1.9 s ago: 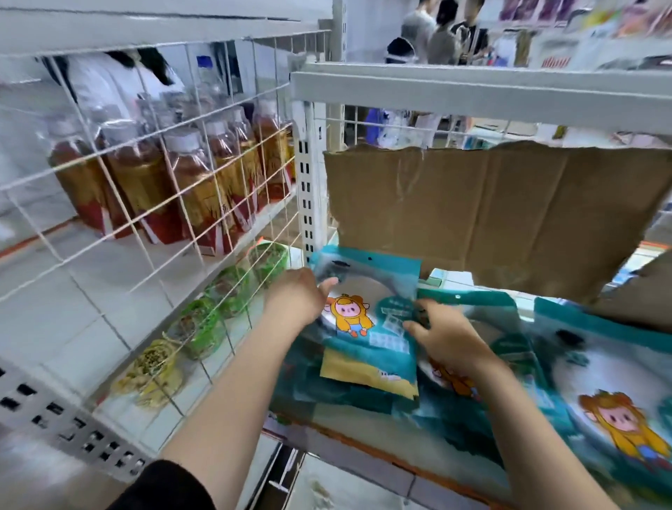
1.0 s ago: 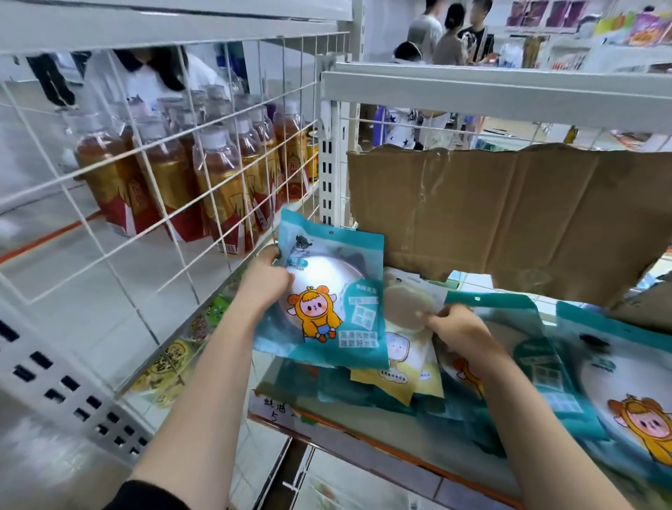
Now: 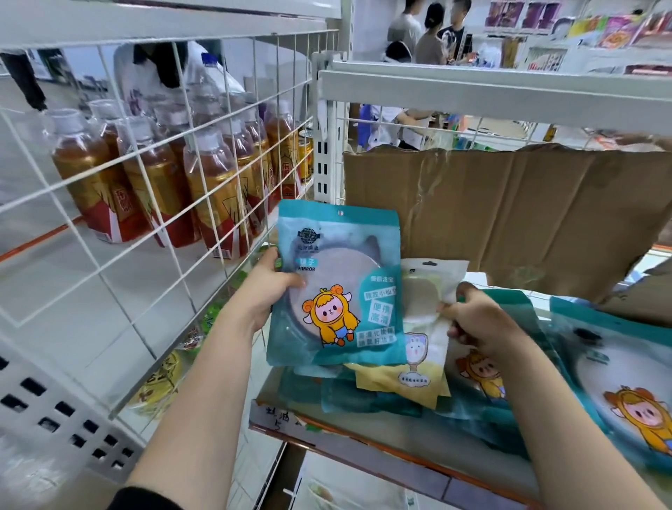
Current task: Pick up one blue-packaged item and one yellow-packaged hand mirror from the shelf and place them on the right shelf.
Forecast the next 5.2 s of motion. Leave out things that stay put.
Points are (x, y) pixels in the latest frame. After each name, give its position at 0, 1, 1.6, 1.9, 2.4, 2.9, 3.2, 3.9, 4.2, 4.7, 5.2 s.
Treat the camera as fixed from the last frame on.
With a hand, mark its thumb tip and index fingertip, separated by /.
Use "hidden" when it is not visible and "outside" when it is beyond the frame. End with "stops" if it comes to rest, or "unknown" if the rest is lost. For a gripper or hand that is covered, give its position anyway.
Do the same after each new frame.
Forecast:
teal packet with dark crown mirror: (338, 284) (589, 326) outside outside outside hidden outside outside outside outside outside
yellow packet with green hand mirror: (422, 328) outside outside hidden hidden hidden outside outside outside outside outside
left hand: (306, 284)/(301, 255) (498, 307)/(516, 288) outside outside outside outside outside outside outside outside outside
right hand: (440, 305)/(441, 302) outside outside unknown

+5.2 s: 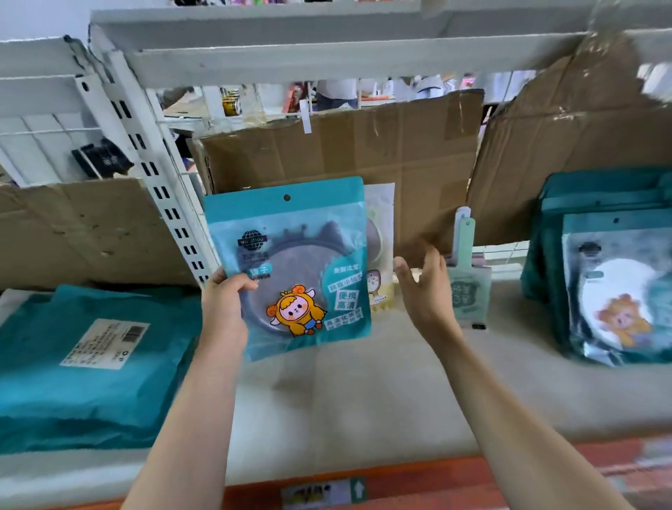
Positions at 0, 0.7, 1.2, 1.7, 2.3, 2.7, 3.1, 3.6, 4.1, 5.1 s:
teal packet with dark crown mirror: (294, 267) (626, 313) outside outside outside outside outside hidden hidden hidden
left hand: (253, 287)/(248, 274) (542, 308)/(545, 283) outside outside outside outside (636, 427)/(587, 407) outside outside outside
right hand: (395, 256)/(418, 244) (668, 336)/outside outside outside outside outside outside/(657, 371) (451, 483)/(422, 448) outside outside

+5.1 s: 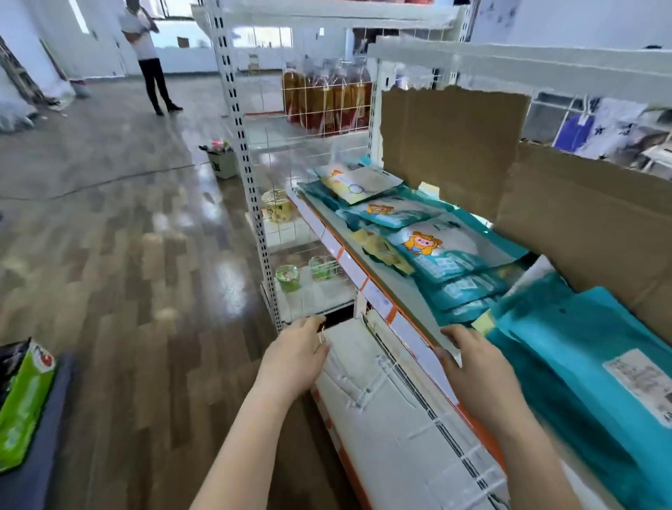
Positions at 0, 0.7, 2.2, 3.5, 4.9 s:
teal packet with dark crown mirror: (393, 211) (393, 211) (401, 216) (423, 175) (503, 405)
yellow packet with green hand mirror: (360, 183) (360, 183) (377, 188) (378, 160) (443, 277)
left hand: (328, 334)/(323, 307) (319, 227)/(318, 211) (382, 169)/(375, 167) (368, 145)/(374, 142) (437, 234)/(438, 236)
right hand: (437, 343)/(440, 325) (391, 225)/(396, 228) (398, 202)/(423, 200) (426, 175)/(423, 173) (491, 423)/(502, 451)

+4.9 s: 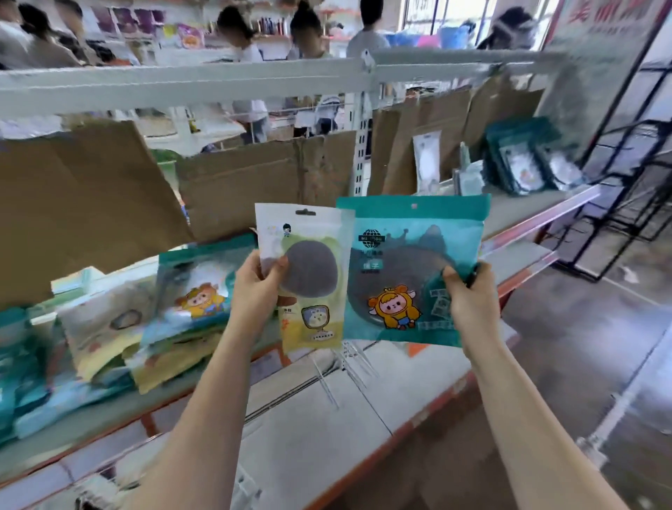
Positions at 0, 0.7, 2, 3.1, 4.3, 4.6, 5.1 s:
teal packet with dark crown mirror: (410, 269) (558, 280) (628, 207) (519, 181) (518, 189) stops
yellow packet with green hand mirror: (306, 276) (493, 247) (585, 174) (535, 147) (531, 159) (498, 161) (454, 157)
left hand: (282, 254)/(283, 255) (470, 234)/(469, 236) (559, 174)/(561, 174) (504, 152)/(499, 154) (487, 171)/(491, 168) (459, 172)/(461, 175) (427, 166)/(421, 173)
right hand: (446, 263)/(454, 265) (604, 273)/(609, 276) (665, 195)/outside (548, 160)/(546, 159) (512, 167)/(507, 160) (475, 176)/(484, 173) (445, 168)/(449, 165)

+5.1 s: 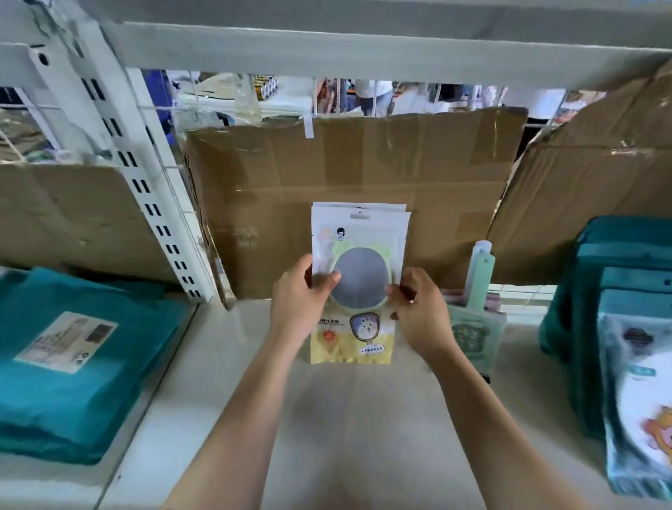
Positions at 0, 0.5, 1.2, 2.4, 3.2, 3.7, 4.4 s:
yellow packet with green hand mirror: (357, 286) (359, 282) (362, 279) (318, 299) stops
left hand: (335, 269)/(318, 277) (337, 278)/(319, 268) (333, 276)/(308, 259) outside outside outside outside
right hand: (387, 285)/(390, 285) (390, 277)/(393, 270) (387, 281)/(406, 274) outside/(12, 421) outside outside outside

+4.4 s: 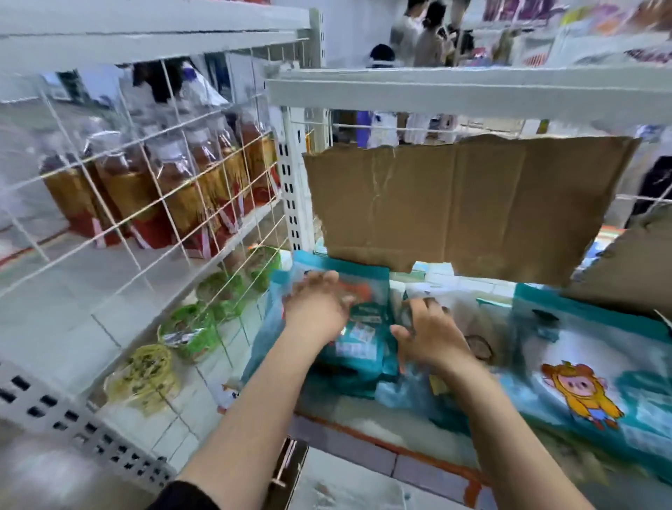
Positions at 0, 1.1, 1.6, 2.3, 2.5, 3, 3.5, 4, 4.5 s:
teal packet with orange crown mirror: (344, 313) (361, 294) (359, 288) (352, 303) (360, 340) (559, 475) outside hidden outside
yellow packet with white hand mirror: (464, 331) (444, 342) (448, 312) (493, 359) (517, 409) outside hidden hidden hidden
left hand: (348, 293)/(332, 272) (328, 260)/(321, 241) (330, 244)/(317, 250) (292, 249)/(302, 260) (300, 279)/(305, 299) (485, 368)/(505, 387) outside outside outside
right hand: (393, 323)/(408, 305) (426, 325)/(464, 296) (443, 287)/(443, 282) (510, 340)/(519, 329) (520, 400)/(522, 388) outside unknown

